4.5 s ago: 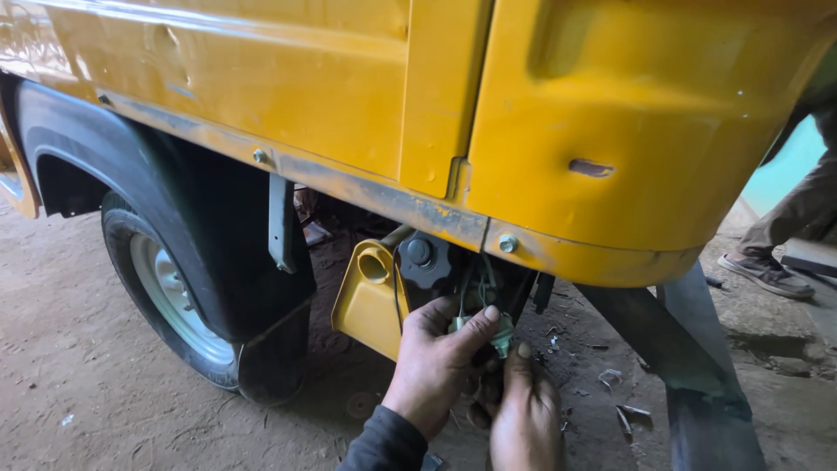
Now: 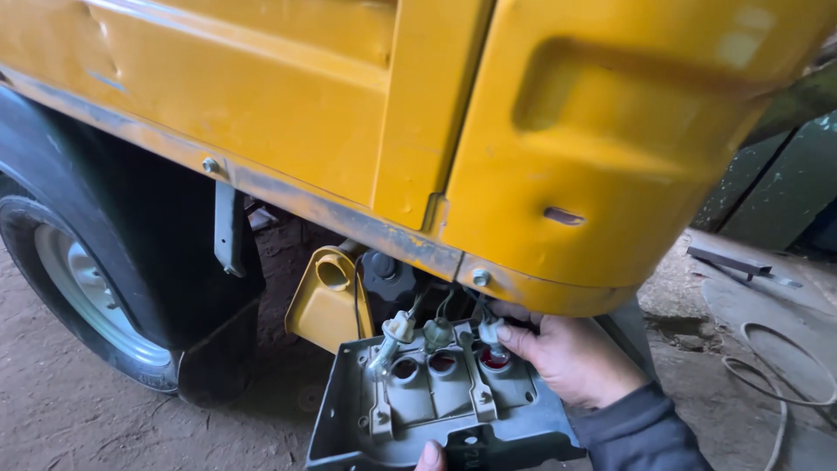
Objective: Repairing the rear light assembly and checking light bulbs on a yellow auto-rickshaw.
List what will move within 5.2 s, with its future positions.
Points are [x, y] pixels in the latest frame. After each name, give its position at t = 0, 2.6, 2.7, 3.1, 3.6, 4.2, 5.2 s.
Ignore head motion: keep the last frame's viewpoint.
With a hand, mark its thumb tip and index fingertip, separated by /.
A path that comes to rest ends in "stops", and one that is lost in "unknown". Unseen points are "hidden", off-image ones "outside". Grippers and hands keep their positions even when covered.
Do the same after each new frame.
small bulb in grey socket: [493, 335] hidden hidden [480, 310] [479, 320] [476, 327] [478, 327]
right hand: [497, 332]/[489, 305] [506, 335]/[493, 284] [505, 332]/[495, 280] [493, 319]/[492, 273] [480, 335]/[489, 310] [473, 333]/[505, 328] [483, 317]/[489, 289]

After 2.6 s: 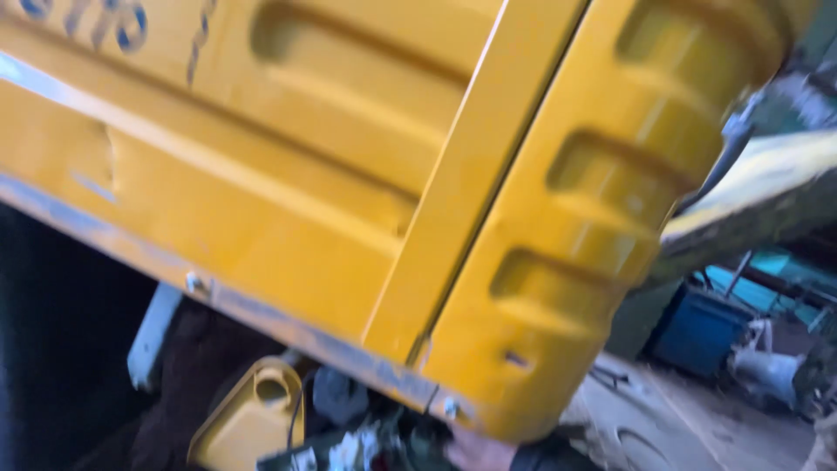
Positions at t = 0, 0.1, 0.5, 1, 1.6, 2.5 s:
small bulb in grey socket: hidden hidden [431, 380] [429, 390] [426, 398] [430, 398]
right hand: [450, 403]/[438, 352] [449, 400]/[439, 348] [444, 389]/[442, 343] [431, 407]/[438, 380] [425, 404]/[454, 398] [436, 388]/[441, 359]

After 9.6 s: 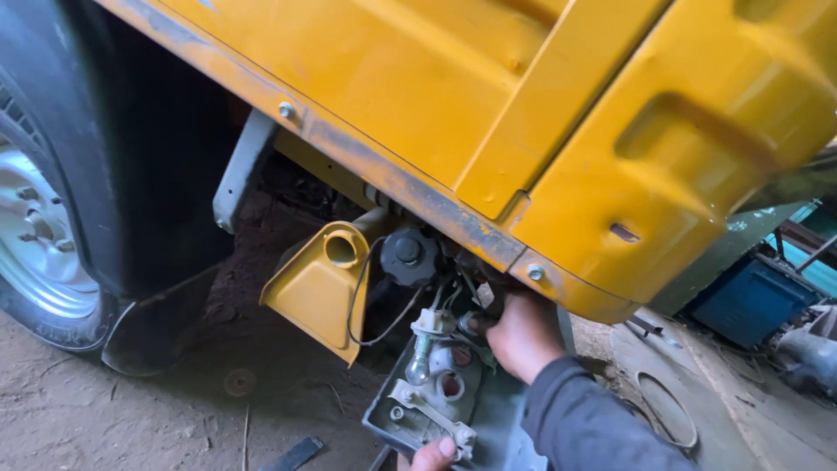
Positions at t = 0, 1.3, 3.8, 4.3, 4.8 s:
grey tail light housing: [455, 399] [457, 403] hidden hidden [459, 440]
small bulb in grey socket: [472, 323] hidden [508, 311] [503, 324] [493, 326]
left hand: [448, 441]/[443, 399] [464, 444]/[429, 383] unknown
right hand: [475, 322]/[483, 269] [468, 314]/[501, 323] [501, 281]/[492, 290] [495, 296]/[493, 304] [495, 309]/[484, 302]

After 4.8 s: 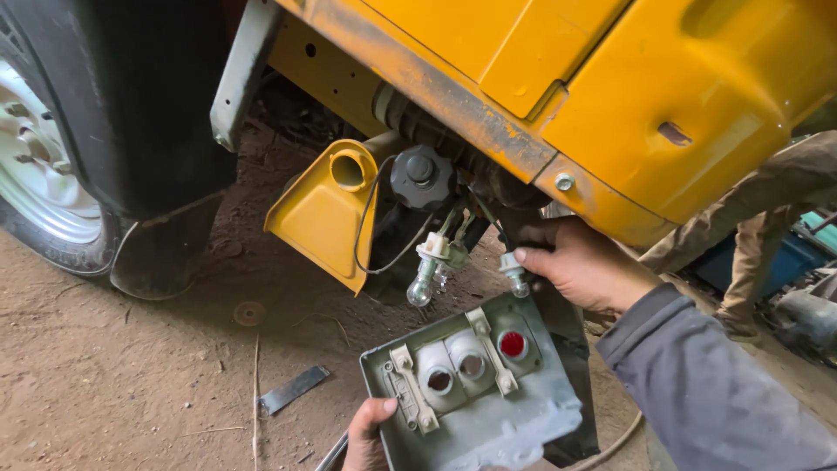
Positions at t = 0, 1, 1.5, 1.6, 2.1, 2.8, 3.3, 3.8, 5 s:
grey tail light housing: [471, 386] [433, 355] [450, 357] [453, 354] [460, 357] [462, 358] [444, 361] [403, 359] hidden
large bulb in white socket: [430, 259] [430, 259] [430, 259] [430, 259] [430, 259] [430, 259] [473, 271] [471, 270] [435, 248]
small bulb in grey socket: [514, 271] [466, 305] [483, 279] [477, 278] [496, 288] [468, 296] stops
left hand: [392, 400]/[421, 379] [376, 338]/[411, 325] [380, 342]/[408, 331] [385, 347]/[412, 334] [387, 350]/[408, 335] [396, 346]/[416, 332] [380, 332]/[406, 325] [309, 318]/[341, 319] unknown
right hand: [516, 254]/[505, 248] [463, 279]/[469, 286] [508, 267]/[511, 257] [493, 273]/[491, 265] [513, 276]/[496, 271] [522, 258]/[520, 245] [481, 258]/[477, 261] [494, 254]/[468, 256] [451, 258]/[446, 248]

